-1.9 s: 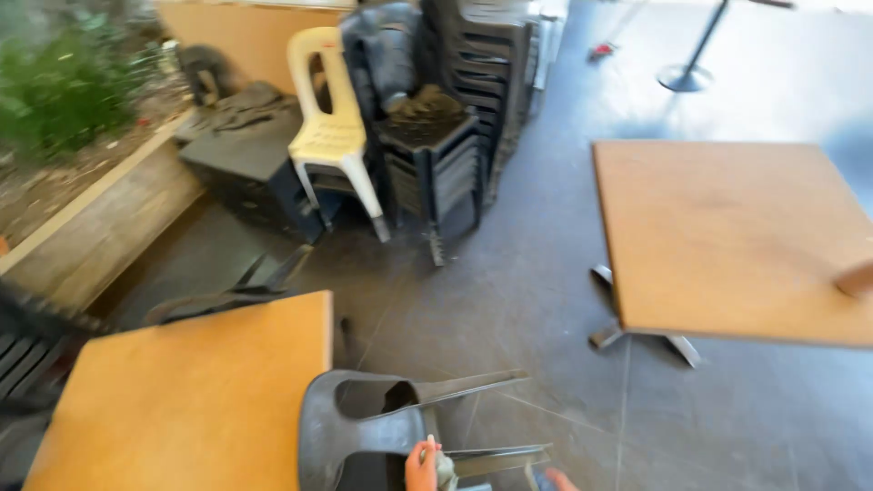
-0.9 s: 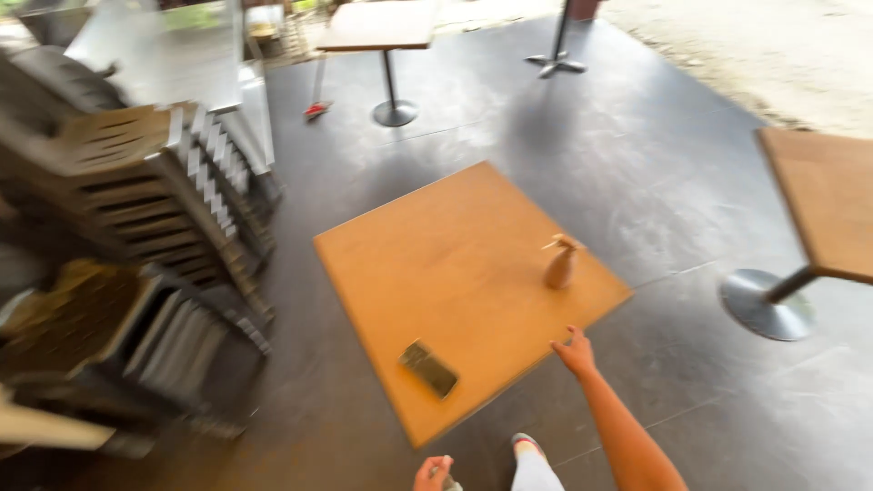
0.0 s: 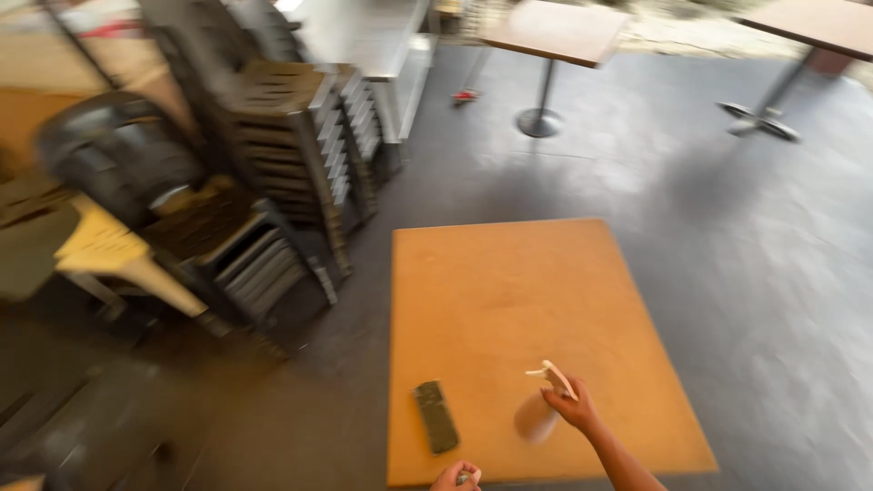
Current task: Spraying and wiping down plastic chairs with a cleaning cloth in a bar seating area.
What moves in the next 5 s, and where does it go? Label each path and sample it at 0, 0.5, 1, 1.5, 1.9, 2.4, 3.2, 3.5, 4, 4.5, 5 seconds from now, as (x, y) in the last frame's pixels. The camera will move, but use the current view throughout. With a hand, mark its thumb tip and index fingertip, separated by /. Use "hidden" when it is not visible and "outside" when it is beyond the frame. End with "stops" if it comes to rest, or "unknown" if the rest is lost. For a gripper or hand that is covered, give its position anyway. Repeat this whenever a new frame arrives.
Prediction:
pinkish spray bottle: (542, 409) outside outside outside outside outside hidden hidden hidden hidden hidden
grey-green cleaning cloth: (465, 480) outside outside outside outside outside hidden hidden hidden hidden hidden
left hand: (481, 472)/(479, 468) outside outside outside outside outside unknown
right hand: (542, 390)/(543, 376) outside outside outside outside outside outside unknown

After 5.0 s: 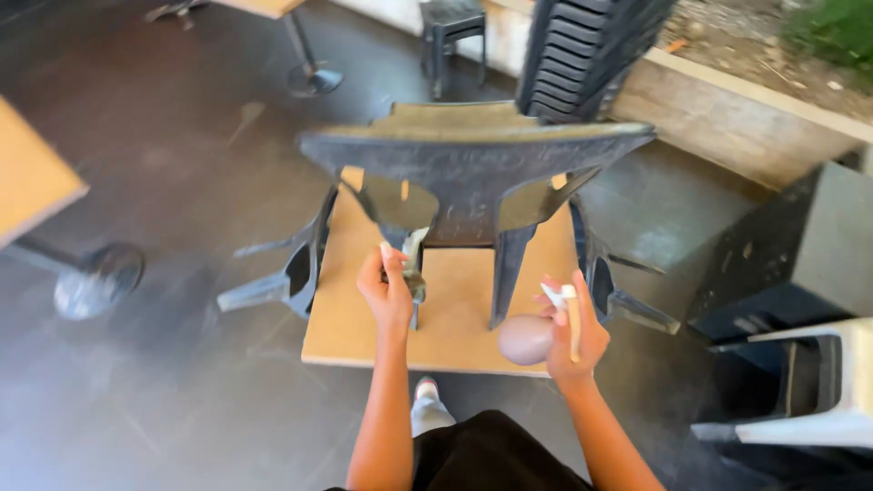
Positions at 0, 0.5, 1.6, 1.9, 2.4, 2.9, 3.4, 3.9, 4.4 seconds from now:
black plastic chair: (467, 184) (467, 184) (467, 184) (467, 184) (467, 184) (467, 184) (467, 184) (467, 184) (495, 150)
pinkish spray bottle: (537, 333) (543, 442) outside outside (600, 443) (544, 327) (507, 278) (529, 263) (529, 263)
grey-green cleaning cloth: (412, 266) (484, 475) outside outside (477, 414) (489, 346) (467, 321) (493, 277) (507, 282)
left hand: (387, 249)/(403, 263) (500, 404)/(492, 405) outside (516, 469)/(510, 480) (555, 412)/(546, 410) (511, 345)/(488, 324) (476, 301)/(468, 297) (502, 272)/(500, 265) (526, 276)/(495, 247)
right hand: (555, 308)/(571, 271) (574, 415)/(556, 389) outside outside (594, 398)/(585, 392) (534, 303)/(537, 288) (514, 286)/(520, 265) (496, 282)/(492, 282) (498, 290)/(499, 274)

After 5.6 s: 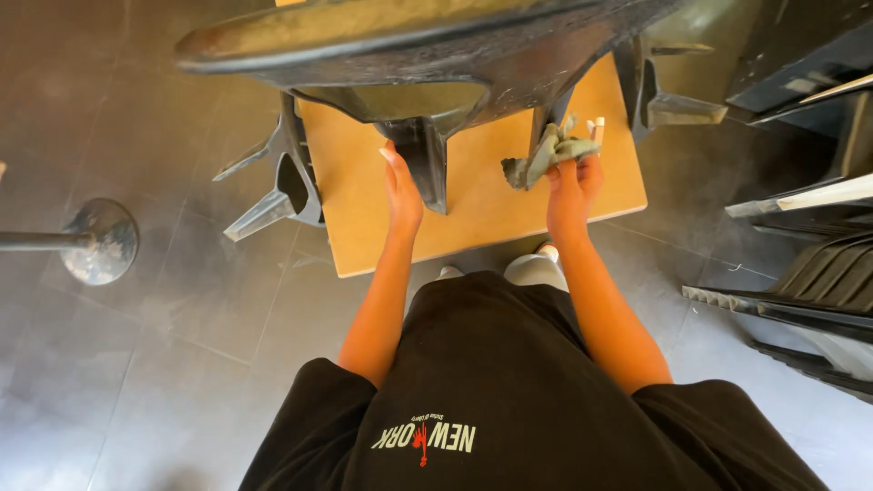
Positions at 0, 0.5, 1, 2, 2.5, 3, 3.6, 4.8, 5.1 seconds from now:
black plastic chair: (457, 82) (449, 64) (467, 43) (464, 41) (450, 32) (443, 36) (477, 49) (577, 42) (595, 32)
grey-green cleaning cloth: (548, 154) (523, 119) (463, 145) (478, 155) (461, 168) (509, 124) (537, 135) (566, 124) (567, 143)
left hand: (387, 154)/(390, 141) (414, 156)/(419, 143) (412, 163)/(425, 152) (408, 176)/(422, 149) (409, 180)/(416, 154) (416, 192)/(409, 163) (498, 205)/(487, 169) (569, 128)/(584, 101) (596, 128)/(601, 99)
right hand: (564, 152)/(564, 147) (534, 104)/(541, 85) (452, 174)/(450, 154) (443, 181)/(447, 179) (433, 191)/(436, 182) (495, 125)/(519, 122) (496, 185)/(537, 127) (528, 203)/(538, 140) (578, 140)/(585, 95)

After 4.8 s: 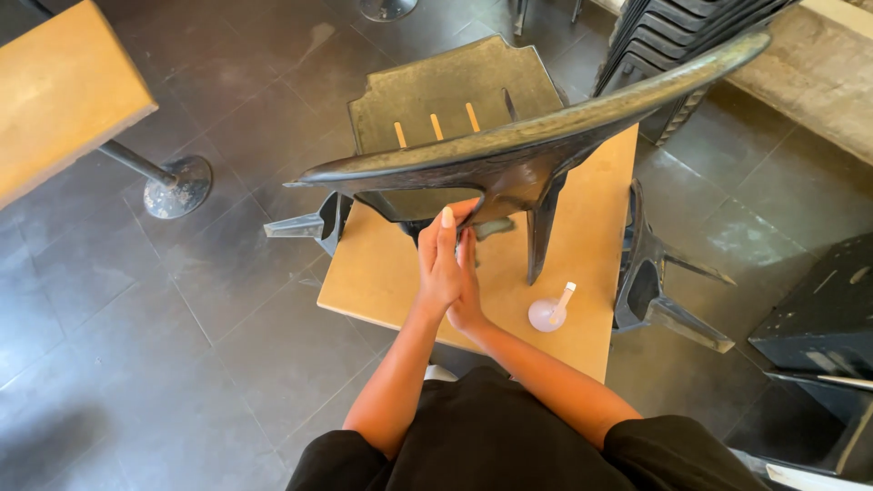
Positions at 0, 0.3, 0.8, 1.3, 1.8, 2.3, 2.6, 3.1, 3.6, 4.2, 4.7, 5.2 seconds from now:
black plastic chair: (464, 157) (466, 152) (458, 151) (447, 159) (474, 171) (465, 160) (480, 142) (392, 135) (390, 148) (390, 162) (425, 160) (484, 128)
grey-green cleaning cloth: (491, 228) (491, 245) (532, 197) (492, 214) (539, 209) (597, 172) (562, 195) (355, 253) (325, 245) (302, 253) (573, 125) (607, 139)
left hand: (445, 214)/(478, 205) (458, 219)/(484, 206) (451, 223)/(486, 210) (459, 243)/(469, 222) (463, 229)/(472, 221) (451, 224)/(456, 221) (492, 219)/(494, 219) (283, 260)/(283, 244) (246, 229)/(375, 190) (252, 224)/(381, 213) (341, 207)/(347, 205) (338, 147)/(326, 136)
right hand: (438, 277)/(466, 232) (497, 244)/(518, 214) (535, 183)/(637, 139) (509, 180)/(616, 138) (726, 105)/(738, 63) (651, 92)/(716, 32) (450, 189)/(514, 137) (485, 173)/(624, 186) (394, 212)/(444, 263) (290, 237)/(254, 304) (649, 106)/(720, 59) (683, 83)/(693, 59)

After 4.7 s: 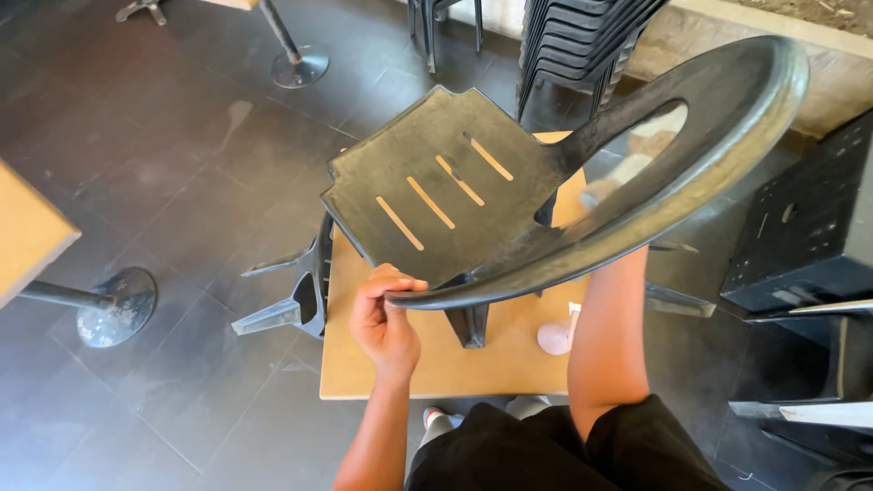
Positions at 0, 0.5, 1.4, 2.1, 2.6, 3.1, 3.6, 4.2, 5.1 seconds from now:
black plastic chair: (477, 218) (512, 174) (595, 176) (490, 191) (483, 189) (452, 203) (452, 203) (469, 231) (486, 232)
pinkish spray bottle: (557, 336) (557, 336) (557, 336) (557, 336) (557, 336) (557, 336) (557, 336) (582, 309) (624, 275)
grey-green cleaning cloth: (630, 161) (631, 163) (696, 248) (617, 216) (646, 218) (638, 250) (589, 324) (579, 304) (597, 355)
left hand: (401, 284)/(406, 280) (375, 222)/(359, 213) (584, 264)/(544, 246) (575, 264)/(575, 238) (455, 247)/(494, 252) (511, 319)/(494, 309) (609, 311)/(599, 311) (568, 274)/(545, 267) (571, 308)/(552, 301)
right hand: (718, 136)/(765, 86) (697, 105)/(693, 82) (748, 221)/(715, 201) (632, 123)/(653, 107) (605, 162)/(608, 140) (634, 213)/(635, 217) (626, 234)/(623, 238) (571, 317)/(586, 273) (635, 235)/(603, 227)

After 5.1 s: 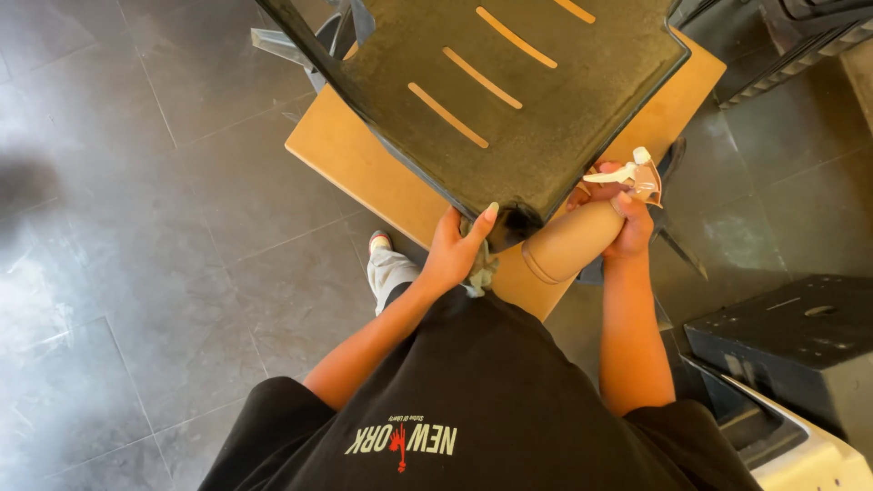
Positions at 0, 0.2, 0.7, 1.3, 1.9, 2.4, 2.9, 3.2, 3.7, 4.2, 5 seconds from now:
black plastic chair: (491, 75) (489, 73) (504, 55) (540, 64) (538, 75) (563, 87) (588, 140) (586, 203) (582, 220) stops
pinkish spray bottle: (584, 232) (567, 242) (598, 275) (589, 272) (578, 284) (576, 312) (581, 354) (557, 401) (530, 462) (497, 467) hidden
grey-green cleaning cloth: (479, 266) (449, 262) (384, 200) (505, 233) (505, 239) (497, 282) (468, 387) (454, 463) outside outside (503, 367)
left hand: (492, 208)/(489, 193) (472, 199)/(472, 196) (428, 190)/(399, 181) (549, 226)/(541, 216) (545, 232)/(537, 224) (507, 260)/(512, 270) (474, 357)/(484, 360) (461, 438)/(471, 436) outside outside/(469, 460) (509, 360)/(516, 330)
right hand: (625, 200)/(608, 169) (605, 211)/(595, 175) (619, 262)/(646, 225) (610, 265)/(609, 252) (595, 286)/(592, 274) (589, 317)/(587, 293) (610, 347)/(612, 316) (597, 398)/(599, 369) (559, 451)/(557, 443) (493, 461)/(474, 445) (527, 315)/(524, 289)

